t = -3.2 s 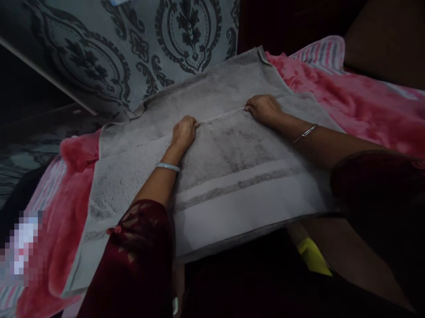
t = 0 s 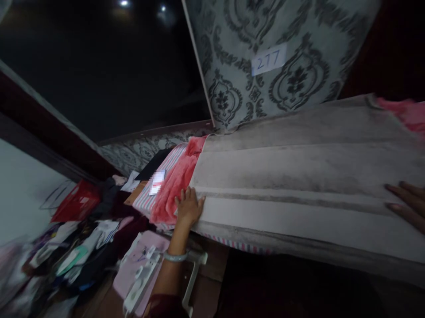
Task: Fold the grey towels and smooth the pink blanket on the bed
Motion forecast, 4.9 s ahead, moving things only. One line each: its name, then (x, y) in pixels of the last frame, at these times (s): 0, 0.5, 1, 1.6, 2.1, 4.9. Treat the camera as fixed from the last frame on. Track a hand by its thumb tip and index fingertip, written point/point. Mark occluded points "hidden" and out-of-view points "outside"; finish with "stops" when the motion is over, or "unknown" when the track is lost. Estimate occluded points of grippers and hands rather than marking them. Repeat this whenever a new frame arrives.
grey towel with white label: (286, 184) (286, 184) (286, 184) (286, 184) (286, 184) (303, 189)
left hand: (204, 197)/(195, 189) (279, 180)/(280, 164) (224, 151)/(224, 146) (283, 159)/(282, 149) (217, 156)/(215, 150) (253, 149)/(248, 149)

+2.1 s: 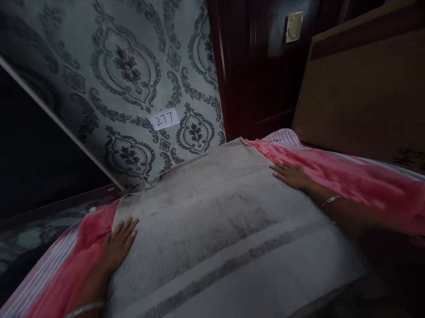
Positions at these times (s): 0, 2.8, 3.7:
grey towel with white label: (222, 243) (237, 259) (248, 241)
left hand: (140, 234)/(137, 224) (162, 244)/(151, 254) unknown
right hand: (273, 173)/(269, 167) (218, 220)/(212, 210) (247, 223)/(235, 207)

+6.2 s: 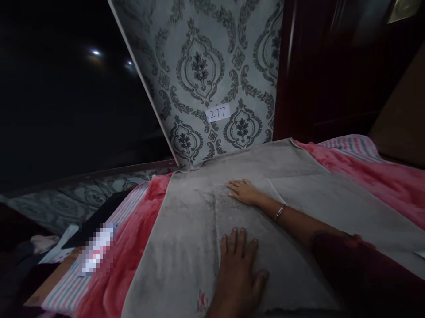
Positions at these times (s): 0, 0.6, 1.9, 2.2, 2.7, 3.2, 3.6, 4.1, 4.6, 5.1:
grey towel with white label: (279, 238) (279, 234) (230, 229) (230, 229) (230, 228) (226, 240) (190, 248) (198, 235) (202, 234) (202, 231)
left hand: (263, 277)/(258, 243) (234, 251)/(231, 237) (220, 233)/(215, 213) (223, 234)/(220, 215) (223, 235)/(221, 215) (224, 237)/(225, 219) (167, 214)/(181, 214) (177, 224)/(181, 216) (177, 232)/(177, 223) (174, 233)/(172, 223)
right hand: (229, 195)/(225, 187) (249, 188)/(249, 184) (270, 214)/(264, 200) (301, 208)/(299, 202) (296, 206)/(287, 209) (251, 184)/(245, 181) (174, 224)/(173, 210) (230, 215)/(226, 209) (236, 225)/(233, 216) (238, 227)/(233, 217)

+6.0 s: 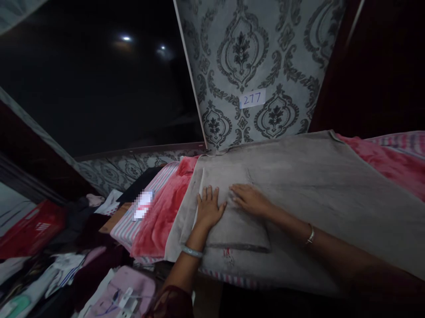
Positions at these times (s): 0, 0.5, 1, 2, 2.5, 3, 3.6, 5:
grey towel with white label: (229, 205) (229, 205) (229, 205) (229, 205) (226, 205) (227, 205) (226, 205) (255, 211)
left hand: (225, 202)/(217, 189) (221, 195)/(217, 186) (224, 178)/(220, 171) (201, 187)/(195, 182) (202, 193)/(194, 190) (200, 201)/(192, 192) (193, 220)/(192, 199) (224, 178)/(221, 175)
right hand: (232, 199)/(227, 188) (229, 184)/(226, 178) (228, 178)/(228, 171) (232, 179)/(232, 171) (245, 185)/(247, 172) (250, 196)/(250, 183) (261, 212)/(248, 199) (284, 178)/(281, 175)

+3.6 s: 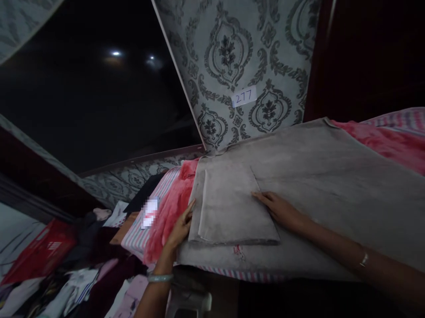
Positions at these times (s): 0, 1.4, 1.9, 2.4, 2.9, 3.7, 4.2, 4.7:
grey towel with white label: (230, 203) (261, 205) stops
left hand: (200, 221)/(196, 201) (225, 177)/(223, 174) (286, 245)/(288, 216) (288, 245)/(289, 215) (283, 262)/(279, 234) (274, 242)/(277, 236) (321, 259)/(318, 229) (325, 262)/(323, 232)
right hand: (266, 206)/(251, 195) (284, 170)/(281, 168) (255, 197)/(244, 189) (252, 171)/(247, 165) (240, 212)/(226, 208) (225, 178)/(220, 172) (276, 205)/(260, 195) (262, 169)/(256, 164)

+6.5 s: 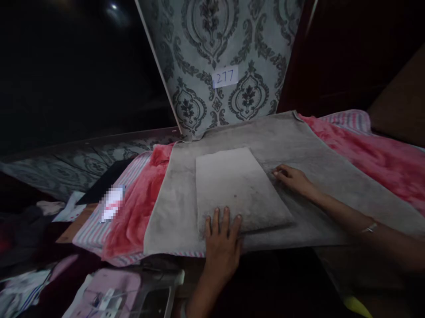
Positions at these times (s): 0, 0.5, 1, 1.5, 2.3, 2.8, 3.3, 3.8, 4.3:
grey towel with white label: (234, 187) (234, 187) (237, 189) (238, 187) (238, 186) (238, 186) (247, 187) (290, 178) (334, 206)
left hand: (237, 238)/(240, 217) (226, 235)/(222, 212) (204, 217)/(203, 210) (210, 217)/(207, 207) (210, 213)/(206, 206) (210, 208)/(203, 199) (232, 210)/(212, 192) (218, 182)/(211, 173) (276, 169)/(262, 157)
right hand: (272, 174)/(270, 175) (277, 198)/(272, 186) (279, 199)/(273, 187) (277, 202)/(275, 196) (278, 203)/(273, 194) (276, 223)/(273, 220) (262, 196)/(247, 196) (306, 154)/(294, 147) (356, 83)/(349, 83)

